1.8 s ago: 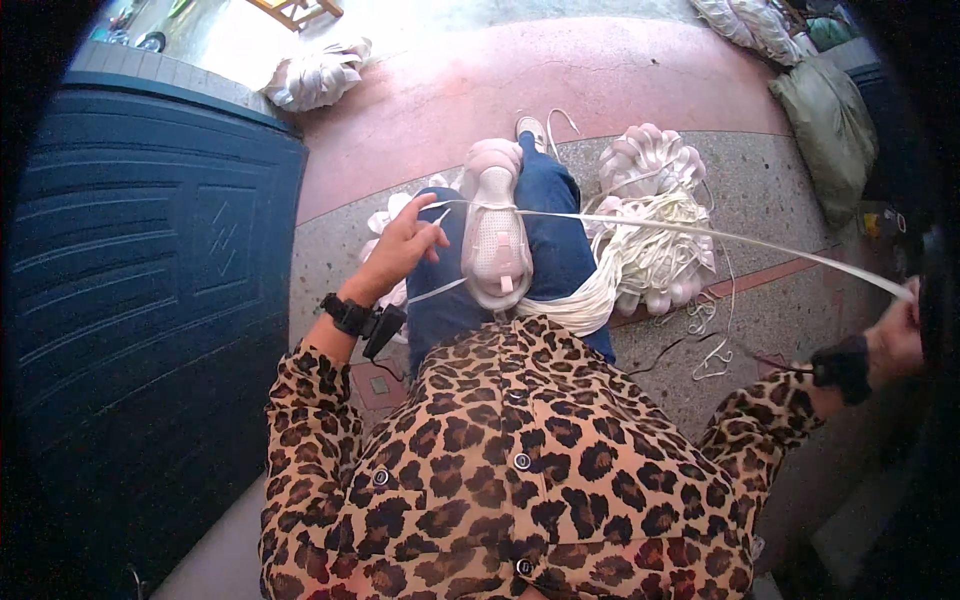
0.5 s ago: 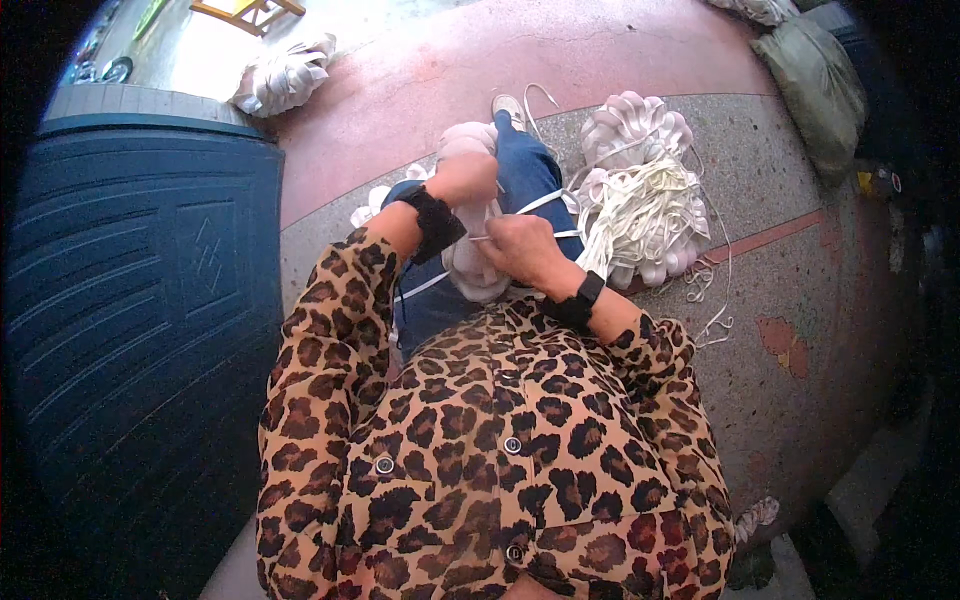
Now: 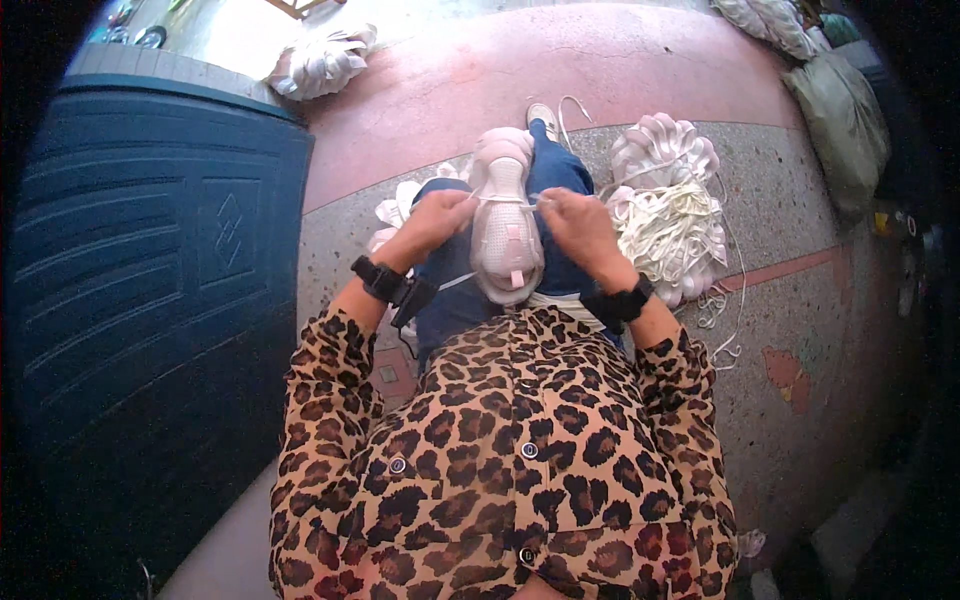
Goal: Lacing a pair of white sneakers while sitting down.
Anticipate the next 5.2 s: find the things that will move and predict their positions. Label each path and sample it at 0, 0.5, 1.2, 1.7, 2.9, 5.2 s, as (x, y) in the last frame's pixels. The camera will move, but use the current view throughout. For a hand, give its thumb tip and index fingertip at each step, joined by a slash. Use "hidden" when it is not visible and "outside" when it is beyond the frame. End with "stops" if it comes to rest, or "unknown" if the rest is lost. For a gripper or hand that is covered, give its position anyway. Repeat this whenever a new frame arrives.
white shoelace: (506, 201) (494, 185) (496, 193) (498, 193) (523, 192) (685, 140)
left hand: (478, 202)/(469, 222) (475, 200)/(473, 205) (491, 211)/(478, 203) (487, 212)/(482, 205) (565, 223)/(560, 219) (489, 175)/(484, 175)
right hand: (543, 202)/(547, 197) (499, 191)/(509, 187) (508, 196)/(512, 210) (496, 200)/(509, 209) (583, 191)/(570, 201) (684, 92)/(657, 84)

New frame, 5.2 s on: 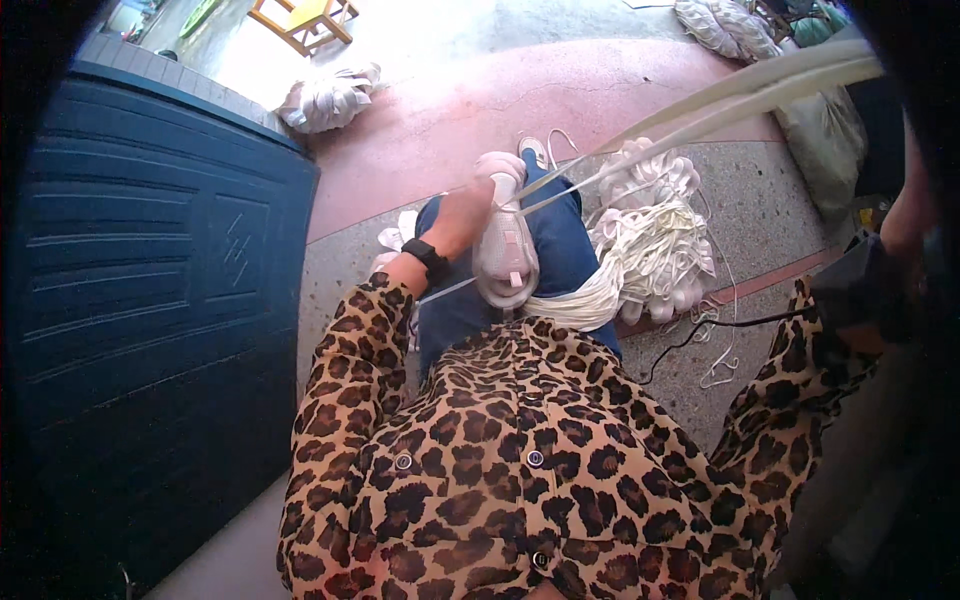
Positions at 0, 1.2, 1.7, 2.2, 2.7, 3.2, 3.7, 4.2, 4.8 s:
white and pink sneaker: (504, 240) (505, 251) (513, 240) (513, 240) (513, 240) (514, 246) (516, 245) (519, 248) (524, 241)
white shoelace: (660, 135) outside (507, 204) (512, 219) (508, 214) (507, 219) (511, 216) (517, 220) (544, 179)
left hand: (487, 200)/(483, 201) (536, 190)/(541, 166) (176, 216)/(183, 215) (466, 220)/(467, 222) (470, 233)/(468, 234) (477, 229)/(473, 233) (495, 244)/(482, 229) (496, 232)/(495, 225) (529, 185)/(522, 183)

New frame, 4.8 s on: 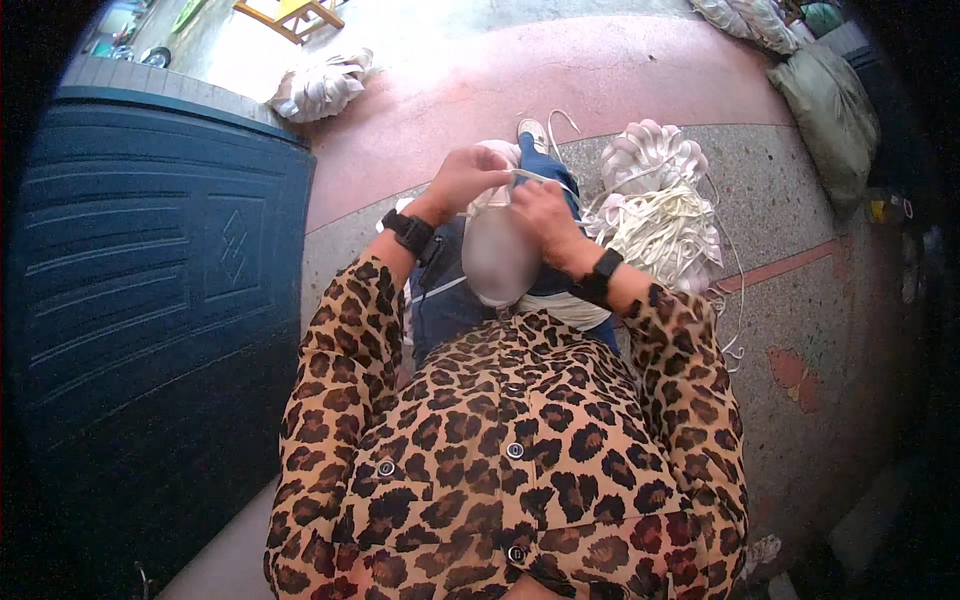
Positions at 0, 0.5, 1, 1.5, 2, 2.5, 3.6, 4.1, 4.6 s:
white shoelace: (522, 175) (541, 202) (523, 199) (624, 161) (492, 205) (495, 207) (489, 205) (490, 204) (509, 200)
left hand: (509, 180)/(503, 179) (467, 205)/(478, 198) (462, 218)/(459, 214) (457, 215)/(452, 211) (294, 153)/(303, 163) (385, 195)/(395, 200) (464, 227)/(459, 233) (477, 240)/(465, 234) (498, 209)/(482, 211)
right hand: (515, 215)/(512, 210) (696, 123)/(676, 123) (484, 222)/(491, 223) (712, 116)/(694, 98) (845, 111)/(827, 85) (538, 227)/(537, 228) (525, 228)/(525, 227) (523, 235)/(533, 232) (525, 233)/(522, 227)

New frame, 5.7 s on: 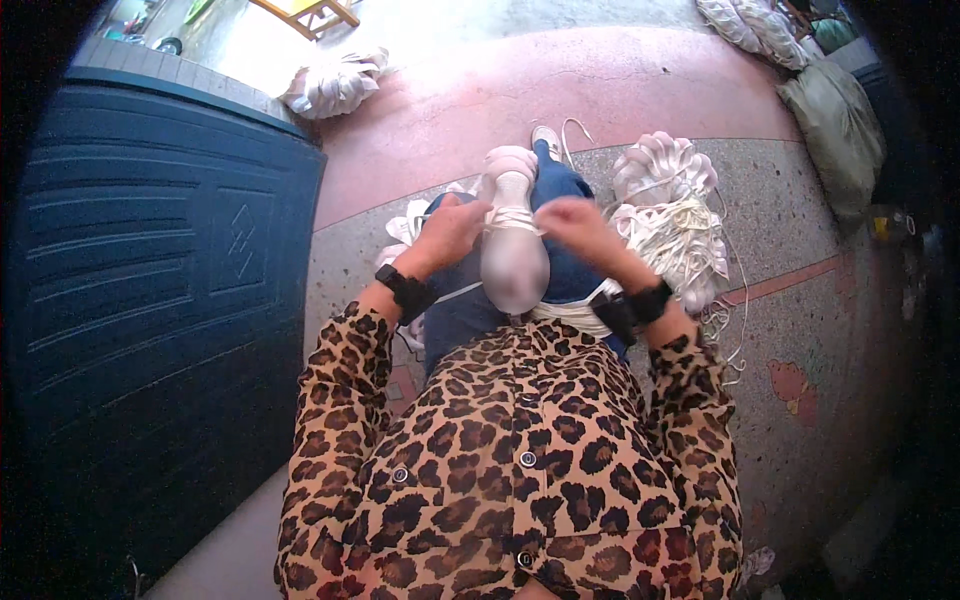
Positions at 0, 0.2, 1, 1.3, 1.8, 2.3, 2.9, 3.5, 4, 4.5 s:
white shoelace: (511, 220) (511, 222) (618, 232) (610, 233) (607, 242) (612, 241) (522, 228) (507, 225) stops
left hand: (477, 229)/(483, 213) (478, 223)/(482, 206) (493, 218)/(493, 211) (500, 228)/(498, 224) (487, 243)/(480, 234) (503, 228)/(505, 224) (435, 199)/(441, 213) (445, 207)/(452, 209) (494, 247)/(489, 249) (506, 251)/(507, 245)
right hand: (544, 217)/(542, 216) (502, 245)/(509, 242) (847, 248)/(842, 270) (820, 237)/(816, 254) (798, 259)/(796, 271) (811, 258)/(807, 246) (725, 178)/(718, 164) (537, 255)/(545, 257) (541, 255)/(546, 257) (533, 253)/(528, 232)

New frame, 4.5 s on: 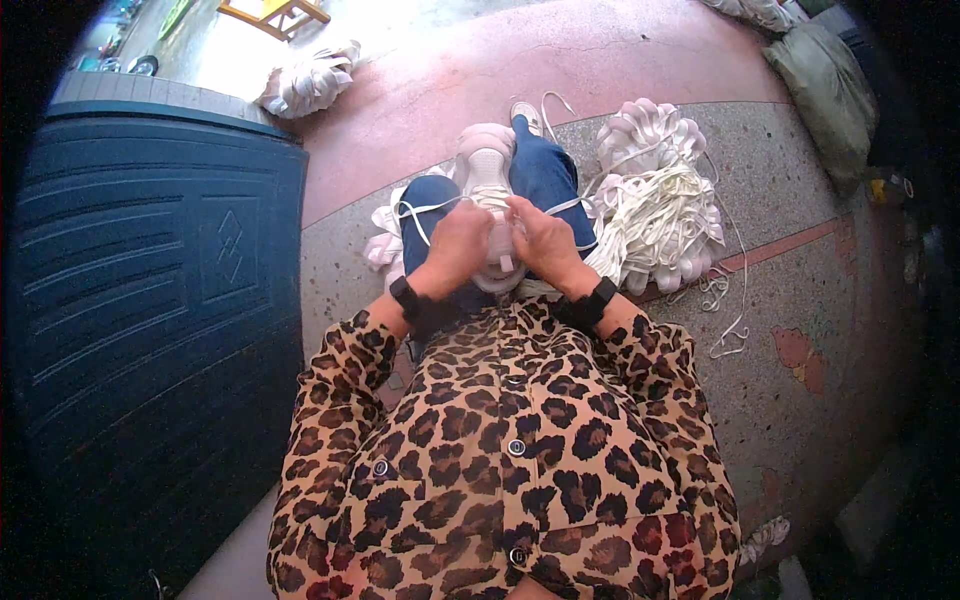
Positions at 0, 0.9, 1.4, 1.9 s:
white shoelace: (489, 199) (484, 190) (459, 186) (464, 188)
left hand: (488, 226)/(489, 220) (417, 90)/(422, 97) (276, 87)/(288, 91) (273, 95)/(284, 94)
right hand: (517, 226)/(510, 205) (555, 145)/(548, 150) (516, 216)/(521, 216) (519, 206)/(518, 206)

